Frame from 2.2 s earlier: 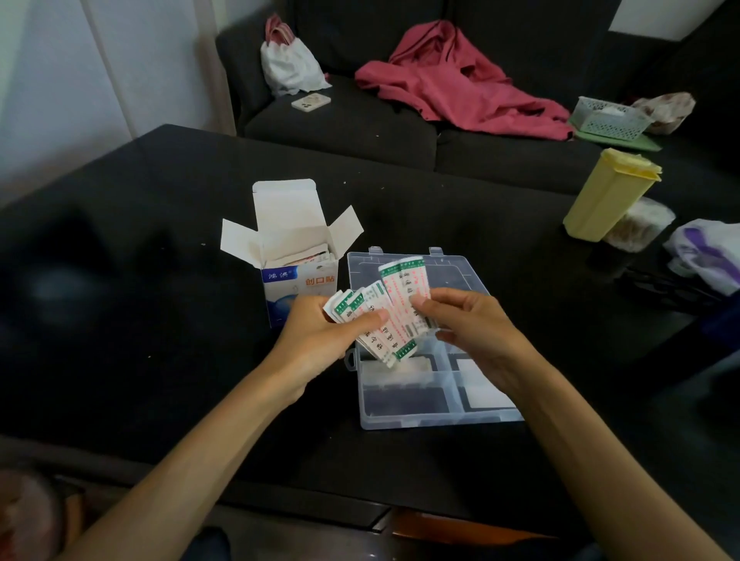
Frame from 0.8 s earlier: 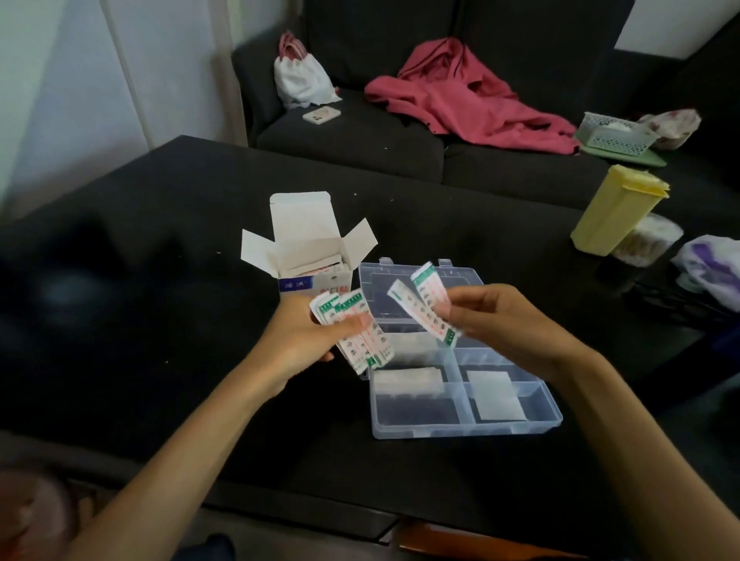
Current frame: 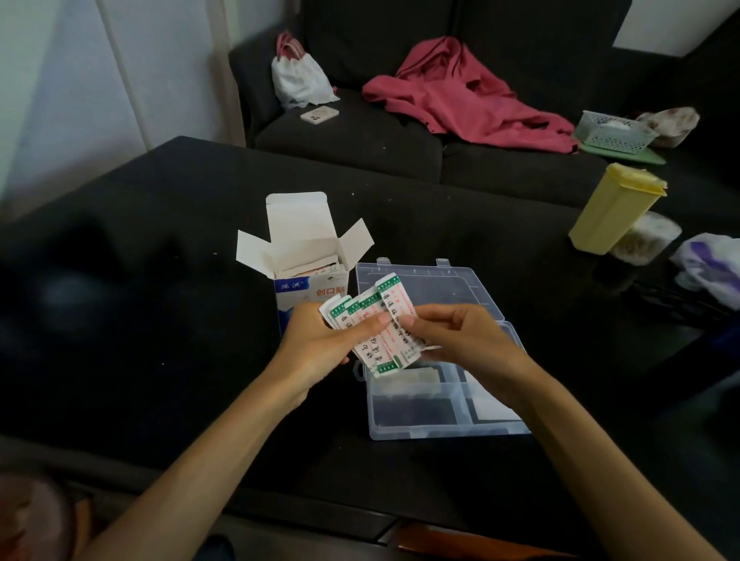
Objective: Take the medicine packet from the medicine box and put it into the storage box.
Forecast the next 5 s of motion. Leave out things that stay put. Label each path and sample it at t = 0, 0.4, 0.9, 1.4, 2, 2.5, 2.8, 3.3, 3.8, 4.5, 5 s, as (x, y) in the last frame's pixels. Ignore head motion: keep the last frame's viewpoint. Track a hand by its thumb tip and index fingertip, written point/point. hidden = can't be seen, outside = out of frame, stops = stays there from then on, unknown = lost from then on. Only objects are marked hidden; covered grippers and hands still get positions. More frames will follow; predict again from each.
bunch of green and white bandage packets: (378, 326) (383, 316) (396, 309) (438, 294) (450, 295) (450, 295) (451, 296) (450, 294) (447, 298) (418, 299) (428, 295)
left hand: (389, 314)/(381, 309) (384, 299)/(386, 308) (386, 302)/(385, 292) (383, 311)/(395, 309) (420, 336)/(412, 323) (401, 353)/(404, 344) (408, 364)/(413, 345) (387, 361)/(386, 358) (416, 352)/(413, 354) (402, 311)/(397, 308) (397, 288)/(394, 316)
right hand: (400, 319)/(390, 317) (396, 317)/(390, 321) (409, 311)/(397, 306) (442, 298)/(434, 294) (453, 295)/(447, 289) (455, 296)/(449, 288) (455, 298)/(448, 290) (455, 297)/(448, 288) (451, 301)/(444, 294) (427, 300)/(412, 300) (434, 301)/(433, 281)

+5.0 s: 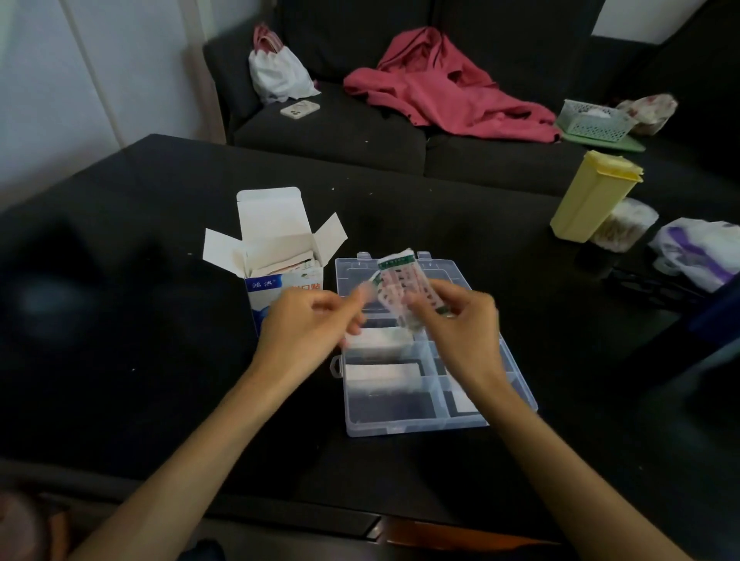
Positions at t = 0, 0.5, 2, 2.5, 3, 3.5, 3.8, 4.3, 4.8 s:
bunch of green and white bandage packets: (404, 289) (370, 314) (373, 318) (384, 327) (393, 341) (387, 359) (386, 365) stops
left hand: (371, 283)/(369, 311) (366, 316)/(366, 294) (358, 300)/(360, 298) (378, 304)/(387, 293) (387, 311)/(400, 311) (377, 349)/(381, 335) (374, 352)/(385, 329) (373, 358)/(383, 343) (374, 349)/(382, 333)
right hand: (410, 295)/(409, 274) (388, 333)/(377, 315) (411, 340)/(400, 325) (398, 322)/(406, 319) (396, 331)/(393, 318) (400, 353)/(387, 343) (395, 354)/(388, 345) (403, 353)/(394, 350) (393, 357)/(395, 348)

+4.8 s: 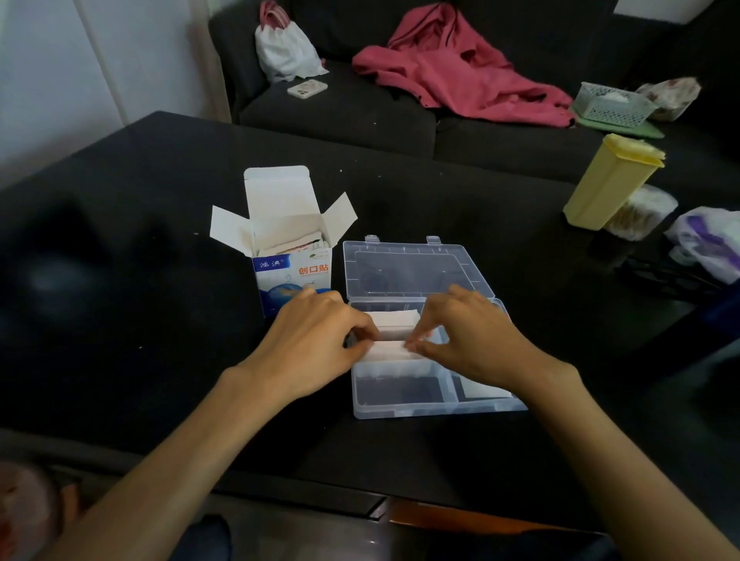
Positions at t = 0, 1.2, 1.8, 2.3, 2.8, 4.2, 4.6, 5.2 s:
clear plastic compartment storage box: (420, 324) (420, 324) (424, 314) (424, 313) (437, 327) stops
left hand: (382, 332)/(391, 316) (381, 333)/(387, 324) (362, 331)/(363, 325) (387, 324)/(380, 297) (382, 328)/(380, 325) (274, 268)/(262, 253) (268, 250)/(266, 243) (260, 240)/(253, 214)
right hand: (402, 341)/(404, 332) (396, 351)/(396, 335) (405, 339)/(416, 333) (390, 341)/(408, 329) (419, 322)/(423, 319) (300, 239)/(304, 224) (294, 231)/(299, 220) (299, 203)/(298, 199)

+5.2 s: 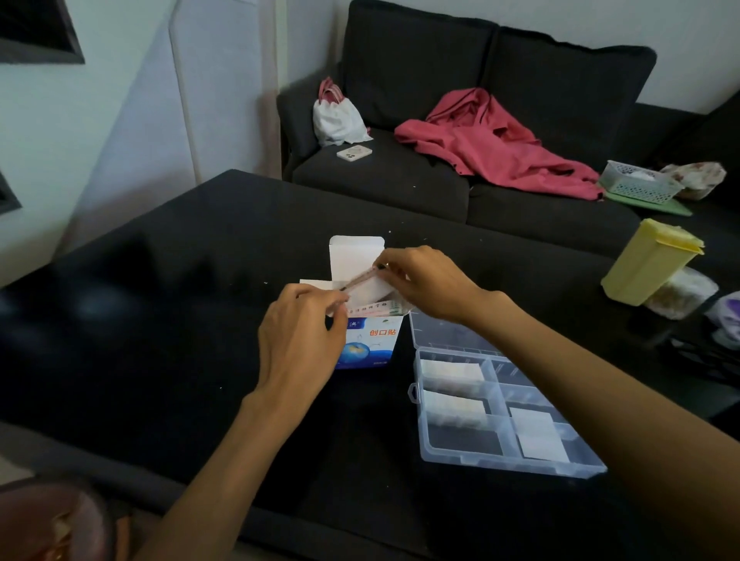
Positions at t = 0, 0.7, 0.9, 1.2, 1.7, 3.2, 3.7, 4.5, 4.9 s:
white and blue cardboard bandage box: (363, 320) (389, 317) stops
bunch of green and white bandage packets: (362, 279) (471, 369) (461, 370) (457, 367) (415, 331) (425, 352) (411, 347) (447, 382) (405, 357)
left hand: (343, 301)/(336, 277) (455, 328)/(455, 332) (463, 382)/(468, 349) (457, 368)/(458, 354) (415, 331)/(411, 313) (427, 343)/(426, 335) (415, 338)/(409, 327) (450, 374)/(459, 357) (409, 345)/(405, 331)
right hand: (376, 270)/(372, 265) (493, 364)/(482, 366) (483, 362)/(475, 365) (478, 365)/(483, 365) (517, 359)/(518, 340) (499, 340)/(488, 351) (476, 365)/(479, 361) (462, 375)/(454, 382) (473, 345)/(469, 343)

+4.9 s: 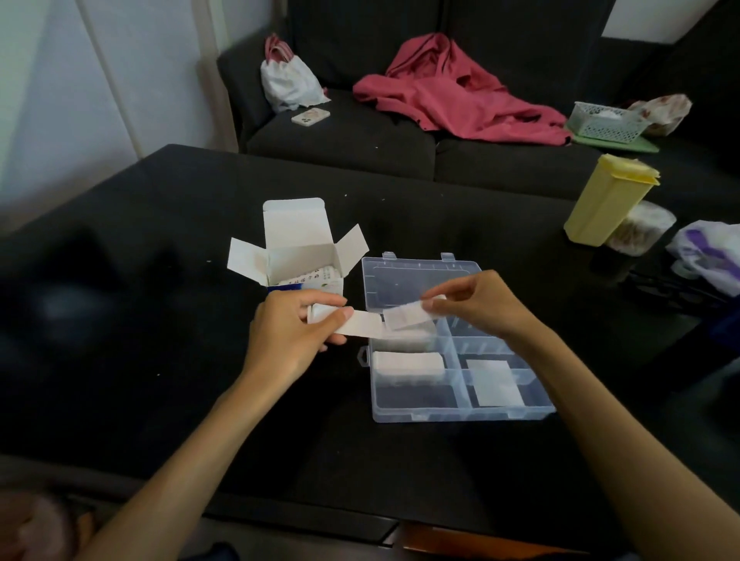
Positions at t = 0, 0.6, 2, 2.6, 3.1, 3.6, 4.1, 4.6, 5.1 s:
white and blue cardboard bandage box: (302, 271) (302, 271) (302, 271) (302, 271) (302, 271) (302, 271) (302, 271) (302, 271) (290, 287)
bunch of green and white bandage packets: (350, 322) (377, 330) (393, 319) (405, 333) (391, 320) (413, 327) (400, 349) (409, 361) (409, 361)
left hand: (350, 308)/(347, 294) (381, 316)/(381, 295) (385, 325)/(380, 304) (398, 326)/(399, 313) (376, 307)/(380, 307) (390, 322)/(391, 308) (393, 353)/(404, 336) (391, 341)/(399, 319) (276, 277)/(264, 261)
right hand: (422, 301)/(419, 300) (390, 316)/(387, 318) (415, 313)/(416, 314) (421, 303)/(414, 308) (419, 321)/(407, 316) (424, 325)/(414, 308) (403, 348)/(399, 340) (418, 345)/(415, 336) (310, 278)/(310, 268)

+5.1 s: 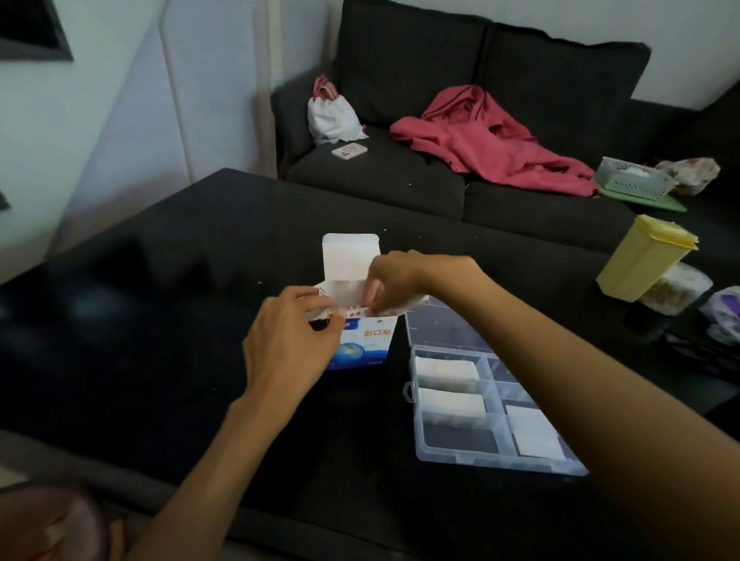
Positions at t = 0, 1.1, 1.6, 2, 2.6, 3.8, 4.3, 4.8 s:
white and blue cardboard bandage box: (357, 320) (373, 310) stops
bunch of green and white bandage packets: hidden (456, 327) (460, 384) (463, 386) (404, 340) (456, 372) (452, 379) (403, 362)
left hand: (338, 308)/(326, 291) (382, 291)/(401, 342) (452, 379)/(459, 368) (462, 397)/(468, 370) (403, 345)/(410, 318) (458, 385)/(454, 358) (454, 373)/(449, 361) (409, 352)/(401, 337)
right hand: (363, 310)/(362, 300) (471, 333)/(461, 326) (471, 396)/(465, 364) (481, 371)/(482, 368) (483, 364)/(478, 363) (468, 360)/(463, 364) (485, 346)/(482, 341) (463, 359)/(457, 348)

